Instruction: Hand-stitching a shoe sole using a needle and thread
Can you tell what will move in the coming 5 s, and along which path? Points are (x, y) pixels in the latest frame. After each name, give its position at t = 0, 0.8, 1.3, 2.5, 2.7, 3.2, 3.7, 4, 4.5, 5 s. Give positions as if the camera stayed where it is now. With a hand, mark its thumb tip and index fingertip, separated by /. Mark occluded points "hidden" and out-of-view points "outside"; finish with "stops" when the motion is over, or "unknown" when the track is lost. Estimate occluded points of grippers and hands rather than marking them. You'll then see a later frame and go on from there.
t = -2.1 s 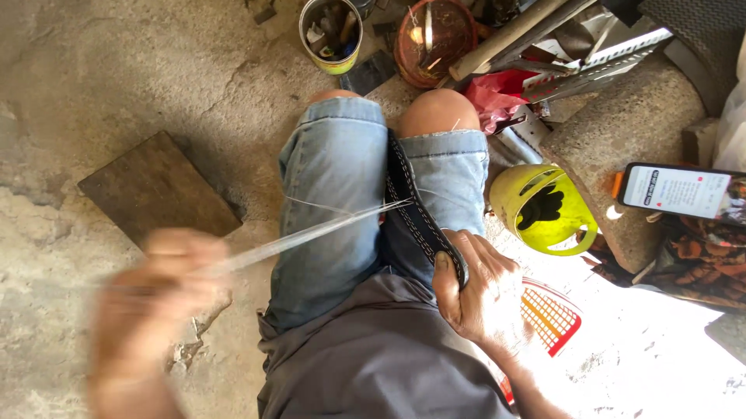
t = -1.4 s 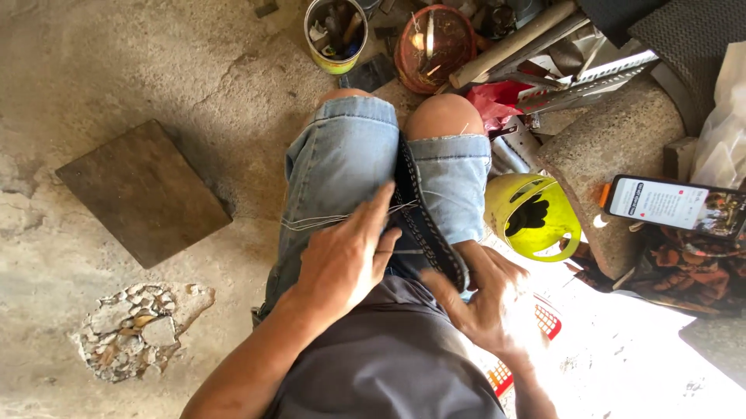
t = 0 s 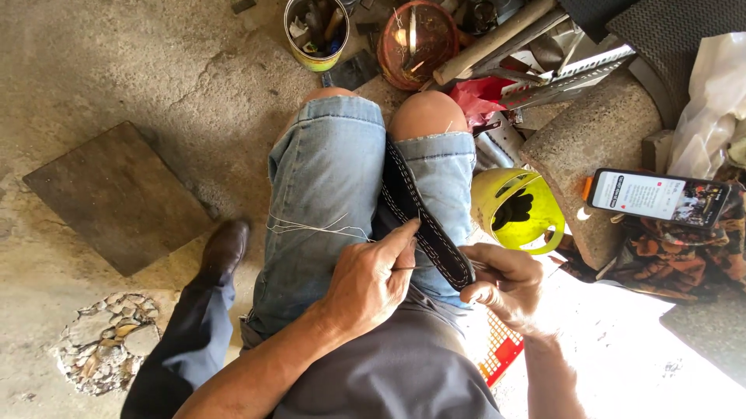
black shoe sole with white stitching: (420, 221) (436, 202) (438, 201) (432, 203) (432, 204) (423, 213) (413, 218) (416, 220) (397, 215) (397, 215)
wooden-handled stitching awl: (402, 268) (425, 209) (428, 208) (429, 207) (425, 209) (415, 211) (405, 212) (409, 210) (353, 224) (351, 222)
white thread: (326, 228) (332, 217) (332, 217) (332, 217) (332, 217) (372, 220) (410, 223) (406, 213) (362, 217) (370, 212)
left hand: (409, 245)/(419, 225) (392, 247)/(413, 209) (399, 243)/(423, 207) (396, 241)/(427, 206) (388, 240)/(427, 209) (388, 230)/(414, 203) (389, 221)/(395, 222) (401, 221)/(397, 221) (376, 235)/(326, 239) (372, 240)/(354, 232)
right hand: (462, 300)/(454, 257) (465, 223)/(446, 218) (466, 223)/(447, 226) (454, 235)/(451, 215) (443, 245)/(453, 215) (485, 253)/(466, 214) (429, 237)/(430, 232) (432, 225)/(429, 215) (432, 231)/(436, 194) (418, 314)/(443, 244)

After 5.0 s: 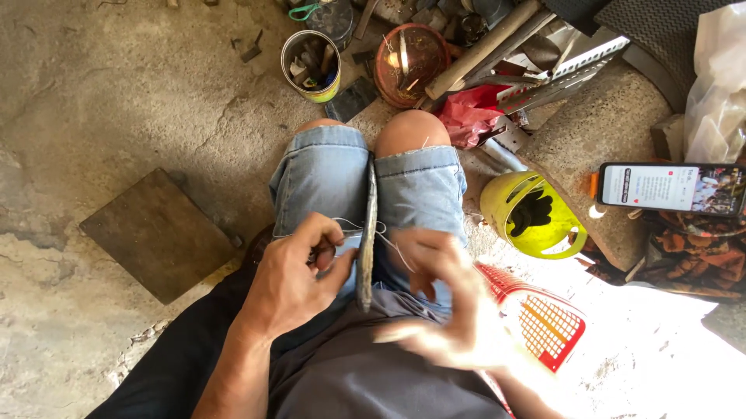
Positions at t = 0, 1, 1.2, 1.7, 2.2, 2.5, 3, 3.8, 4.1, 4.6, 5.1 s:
black shoe sole with white stitching: (368, 233) (402, 231) (396, 240) (404, 233) (415, 220) (409, 219) (403, 222) (407, 228) (409, 226) (412, 225) (424, 214)
wooden-handled stitching awl: (332, 242) (386, 272) (340, 296) (398, 249) (84, 269) (378, 253) (153, 206) (396, 285) (400, 286) (403, 284) (403, 224)
white thread: (356, 230) (325, 237) (324, 235) (304, 237) (263, 237) (339, 213) (275, 214) (323, 227) stops
left hand: (355, 257)/(336, 251) (390, 270)/(390, 270) (374, 301)/(364, 311) (389, 242)/(390, 231) (9, 254)/(32, 218) (359, 235)/(347, 186) (151, 200)/(139, 188) (395, 261)/(405, 240) (388, 274)/(407, 240) (401, 262)/(413, 239) (382, 257)/(396, 222)
right hand: (388, 326)/(412, 257) (428, 268)/(420, 226) (426, 270)/(415, 227) (435, 266)/(437, 278) (453, 249)/(458, 266) (450, 250)/(456, 270) (436, 256)/(437, 264) (576, 227)/(543, 237) (454, 302)/(440, 232) (447, 307)/(446, 262) (446, 241)/(442, 232)

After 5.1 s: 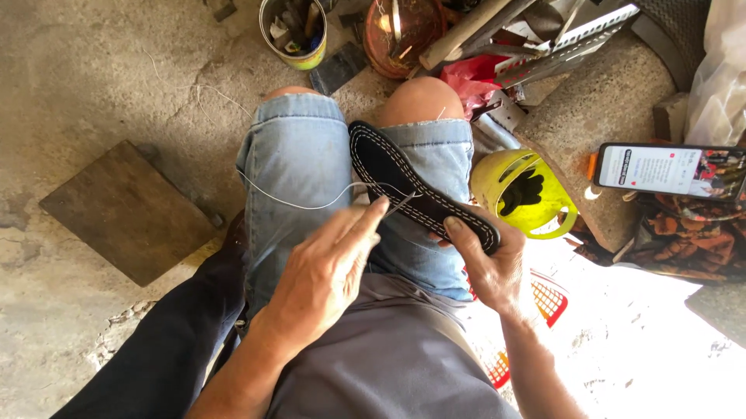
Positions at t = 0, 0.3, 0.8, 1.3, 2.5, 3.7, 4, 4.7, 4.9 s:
black shoe sole with white stitching: (417, 194) (419, 195) (419, 192) (414, 197) (379, 213) (384, 212) (404, 201) (401, 206) (400, 205)
wooden-handled stitching awl: (396, 206) (417, 207) (418, 207) (413, 210) (372, 212) (352, 217) (334, 220) (409, 314) (391, 301)
white thread: (309, 207) (309, 207) (309, 207) (309, 207) (396, 217) (286, 193) (284, 196) (324, 208) (324, 205)
left hand: (373, 241)/(389, 204) (381, 249)/(408, 209) (386, 248)/(410, 210) (376, 245)/(410, 209) (358, 218)/(365, 220) (391, 248)/(331, 233) (361, 237)/(335, 221) (423, 277)/(409, 296) (395, 252)/(377, 277)
right hand: (440, 224)/(436, 214) (452, 217)/(437, 228) (453, 217)/(438, 227) (436, 235)/(438, 211) (406, 229)/(403, 224) (430, 333)/(433, 284) (441, 228)/(446, 188) (438, 231)/(417, 210) (439, 230)/(424, 221)

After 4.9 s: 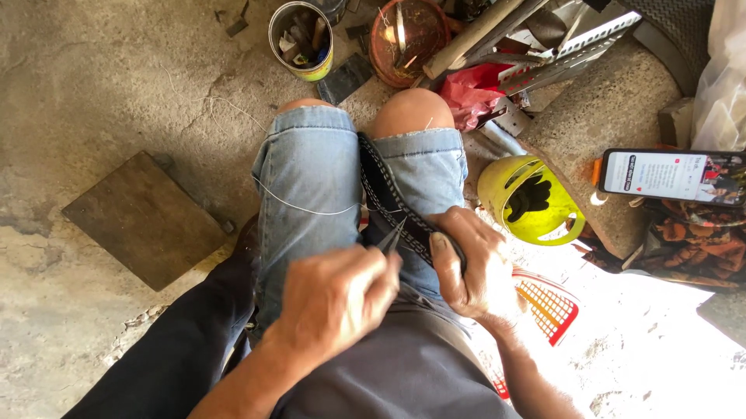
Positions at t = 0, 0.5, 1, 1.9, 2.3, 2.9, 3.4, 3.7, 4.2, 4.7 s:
black shoe sole with white stitching: (400, 213) (411, 206) (420, 200) (394, 205) (397, 213) (398, 211) (403, 210) (410, 200) (420, 196) (426, 181)
wooden-handled stitching awl: (390, 306) (341, 268) hidden hidden (384, 273) (393, 274) (394, 274) (390, 229) (398, 211) (273, 141)
white thread: (326, 213) (382, 237) (356, 224) (316, 204) (297, 222) (301, 225) (302, 225) (294, 226) stops
left hand: (394, 258)/(377, 283) (371, 274)/(365, 272) unknown
right hand: (438, 237)/(423, 228) (456, 226)/(454, 240) (473, 224)/(472, 240) (420, 237)/(422, 239) (422, 275)/(423, 230) (473, 293)/(450, 212) (410, 288)/(426, 238) (447, 225)/(442, 219) (467, 214)/(460, 229) (503, 207)/(507, 185)

